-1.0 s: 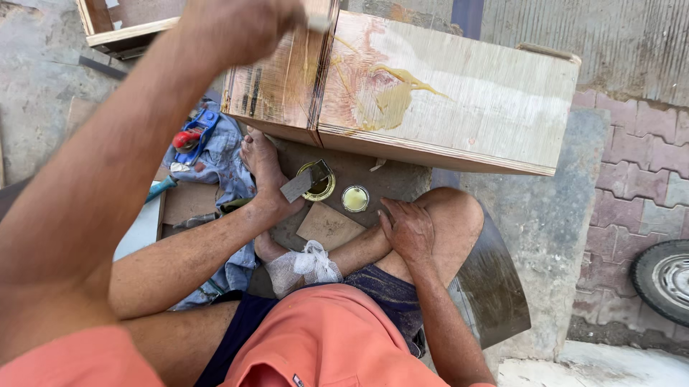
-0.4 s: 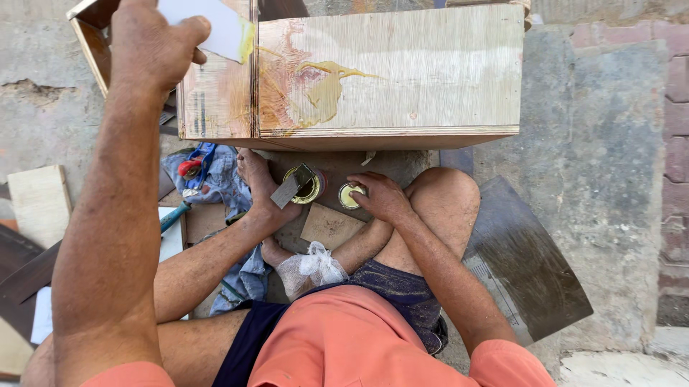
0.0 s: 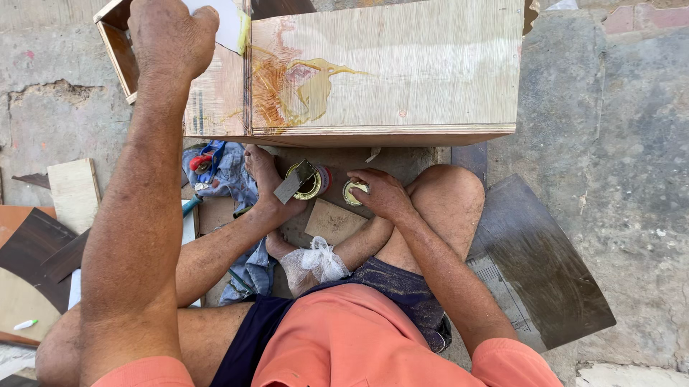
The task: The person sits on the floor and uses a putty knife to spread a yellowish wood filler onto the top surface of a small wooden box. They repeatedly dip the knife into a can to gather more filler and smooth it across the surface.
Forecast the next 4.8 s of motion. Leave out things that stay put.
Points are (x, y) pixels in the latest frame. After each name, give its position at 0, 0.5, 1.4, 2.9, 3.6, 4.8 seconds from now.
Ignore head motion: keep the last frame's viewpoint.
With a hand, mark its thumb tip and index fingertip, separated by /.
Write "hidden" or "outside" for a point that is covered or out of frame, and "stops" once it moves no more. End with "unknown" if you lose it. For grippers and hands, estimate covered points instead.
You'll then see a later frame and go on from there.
white flat putty spreader: (223, 23) (240, 28) (279, 41) hidden (356, 6) (265, 103)
left hand: (207, 17)/(183, 18) (343, 12)/(349, 27) (279, 39)/(263, 29) outside (351, 25)/(343, 24) (264, 108)/(260, 108)

